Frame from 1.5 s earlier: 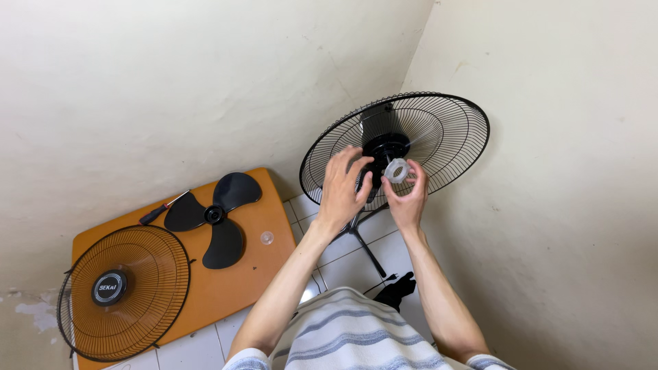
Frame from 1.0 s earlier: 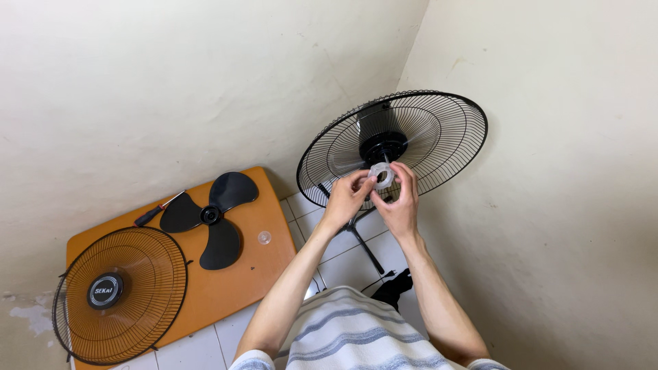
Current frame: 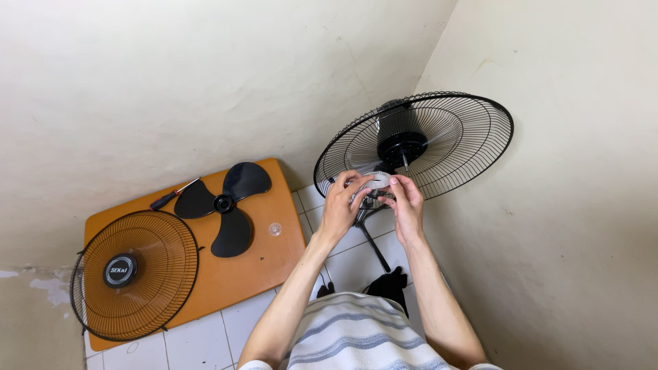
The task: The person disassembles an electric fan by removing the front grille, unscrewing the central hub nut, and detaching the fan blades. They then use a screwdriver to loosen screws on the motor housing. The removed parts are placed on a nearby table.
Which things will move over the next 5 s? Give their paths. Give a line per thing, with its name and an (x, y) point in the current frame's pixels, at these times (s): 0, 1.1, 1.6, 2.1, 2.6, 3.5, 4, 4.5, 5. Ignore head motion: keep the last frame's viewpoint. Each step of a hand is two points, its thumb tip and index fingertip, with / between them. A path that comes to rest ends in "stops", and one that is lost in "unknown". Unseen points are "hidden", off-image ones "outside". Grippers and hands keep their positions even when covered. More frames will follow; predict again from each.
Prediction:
translucent plastic ring nut: (377, 181) (380, 171) (348, 197) (293, 225) (247, 261) (277, 255) (278, 247) (272, 247) (280, 249)
left hand: (371, 191)/(372, 177) (368, 178)/(362, 170) (335, 201)/(329, 194) (283, 228)/(278, 220) (248, 260)/(239, 254) (276, 260)/(273, 249) (278, 251)/(275, 243) (258, 258)/(252, 251) (222, 257)/(214, 251)
right hand: (395, 180)/(390, 177) (392, 177)/(388, 170) (358, 199)/(354, 189) (313, 224)/(306, 217) (262, 261)/(262, 252) (285, 253)/(281, 246) (286, 247)/(283, 242) (269, 244)/(272, 233) (236, 249)/(237, 236)

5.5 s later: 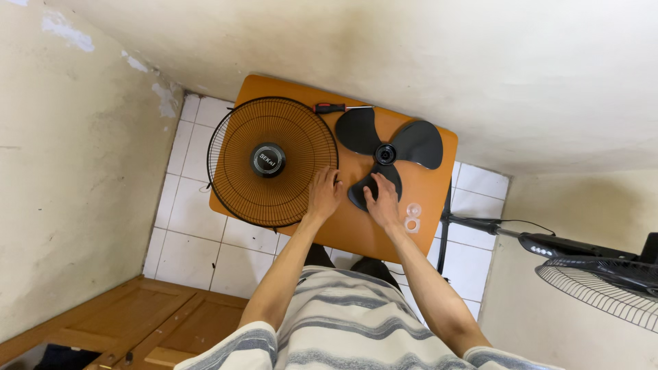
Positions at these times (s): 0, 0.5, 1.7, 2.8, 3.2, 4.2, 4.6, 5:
black wire rear fan grille: (612, 291) (612, 291) (612, 291) (612, 291) (632, 269) (614, 267) (619, 263) (621, 261)
left hand: (340, 183)/(336, 171) (375, 185)/(372, 168) (448, 237)/(450, 210) (648, 284)/outside (642, 262)/(644, 238) outside outside outside
right hand: (365, 188)/(373, 173) (397, 191)/(408, 172) (479, 258)/(505, 235) outside outside outside outside outside

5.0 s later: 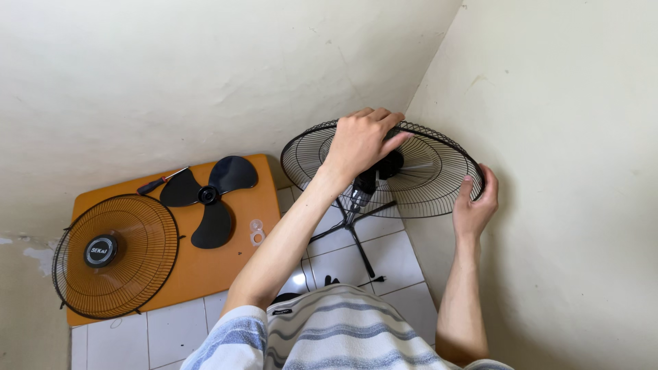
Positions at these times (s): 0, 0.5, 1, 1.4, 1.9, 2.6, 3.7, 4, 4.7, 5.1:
black wire rear fan grille: (385, 168) (379, 173) (383, 174) (381, 174) (378, 169) (347, 195) (307, 182) (298, 171) (296, 147) (304, 134)
left hand: (410, 135)/(396, 118) (388, 140)/(375, 126) (366, 141)/(357, 128) (363, 143)/(353, 130) (359, 140)/(354, 123) (352, 152)/(343, 141) (358, 193)/(335, 172) (349, 197)/(332, 186) (327, 212)/(288, 201) (311, 211)/(263, 225)
right hand: (469, 176)/(481, 166) (434, 150)/(437, 137) (420, 142)/(420, 133) (407, 146)/(416, 135) (412, 139)/(422, 127) (391, 159)/(397, 146) (374, 187)/(374, 173) (367, 193)/(370, 181) (343, 201)/(354, 190) (346, 200)/(356, 188)

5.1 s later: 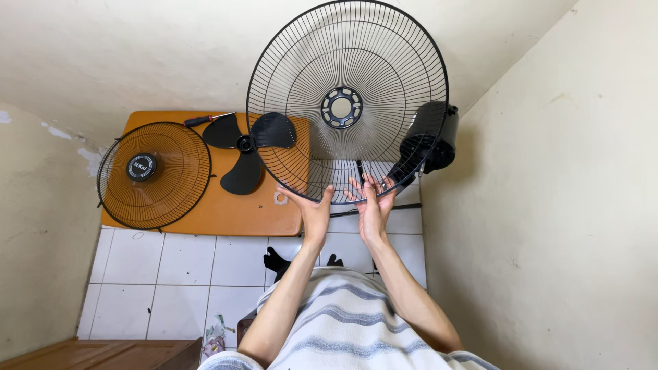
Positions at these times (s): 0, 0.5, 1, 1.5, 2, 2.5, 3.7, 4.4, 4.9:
black wire rear fan grille: (343, 106) (338, 105) (318, 106) (256, 114) (201, 126) (152, 144) (119, 170) (123, 167) (117, 164)
left hand: (330, 186)/(280, 189) (340, 196)/(332, 175) (323, 203)/(313, 177) (270, 204)/(264, 182) (230, 204)/(224, 186) (196, 213)/(186, 199) (160, 213)/(158, 209) (153, 209)/(158, 208) (145, 208)/(116, 224)
right hand: (368, 184)/(382, 175) (373, 189)/(384, 176) (356, 194)/(368, 178) (299, 196)/(313, 180) (252, 194)/(264, 177) (222, 187)/(225, 188) (177, 194)/(181, 187) (182, 189)/(186, 186) (182, 183)/(198, 176)

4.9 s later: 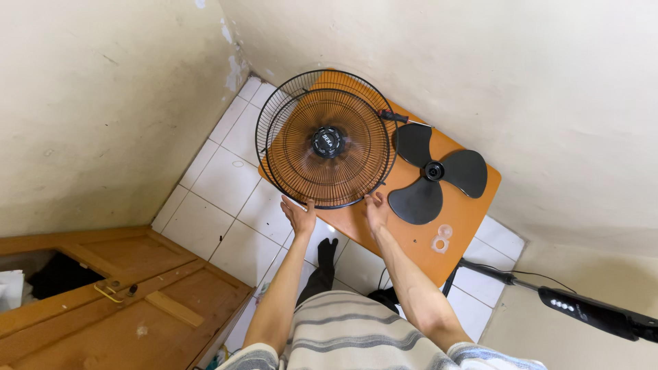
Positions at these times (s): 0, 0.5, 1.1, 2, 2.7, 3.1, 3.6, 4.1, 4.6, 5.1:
black wire rear fan grille: (326, 140) (322, 165) stops
red and black screwdriver: (404, 119) (404, 119) (404, 119) (404, 119) (404, 119) (404, 119) (404, 119) (404, 119) (420, 146) (478, 167)
left hand: (314, 190)/(275, 186) (332, 198)/(309, 177) (392, 215)/(388, 196) (468, 255)/(469, 238) (442, 233)/(437, 215) (407, 196)/(401, 180) (390, 165)/(384, 147) (392, 159)/(389, 143) (395, 156)/(393, 139) (461, 162)/(456, 147)
right hand: (365, 187)/(375, 184) (376, 189)/(386, 179) (417, 224)/(426, 214) (518, 275)/(516, 259) (478, 242)/(476, 230) (441, 205)/(443, 195) (402, 161)/(409, 151) (397, 135)/(403, 118) (414, 142)/(420, 130) (475, 175)/(485, 161)

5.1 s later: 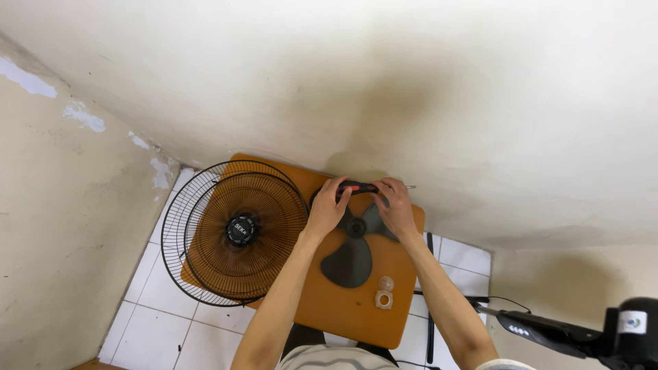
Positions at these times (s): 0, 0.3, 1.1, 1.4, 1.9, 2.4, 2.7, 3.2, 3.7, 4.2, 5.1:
red and black screwdriver: (373, 187) (421, 211) (547, 246) (558, 271) (536, 314) (561, 335) (577, 332) (602, 338) (625, 352) (613, 350) outside
left hand: (352, 188)/(348, 176) (392, 214)/(389, 203) (522, 295)/(502, 265) (523, 313)/(505, 284) (493, 348)/(489, 319) (529, 365)/(529, 350) (550, 356)/(542, 346) (569, 352)/(561, 346) outside/(600, 366) outside/(583, 363) (571, 333)/(574, 297)
right hand: (374, 195)/(375, 181) (421, 220)/(425, 206) (544, 276)/(533, 249) (538, 300)/(533, 272) (518, 333)/(520, 312) (529, 347)/(538, 331) (550, 351)/(557, 334) (591, 365)/(587, 345) outside/(601, 353) (598, 369)/(596, 352) outside

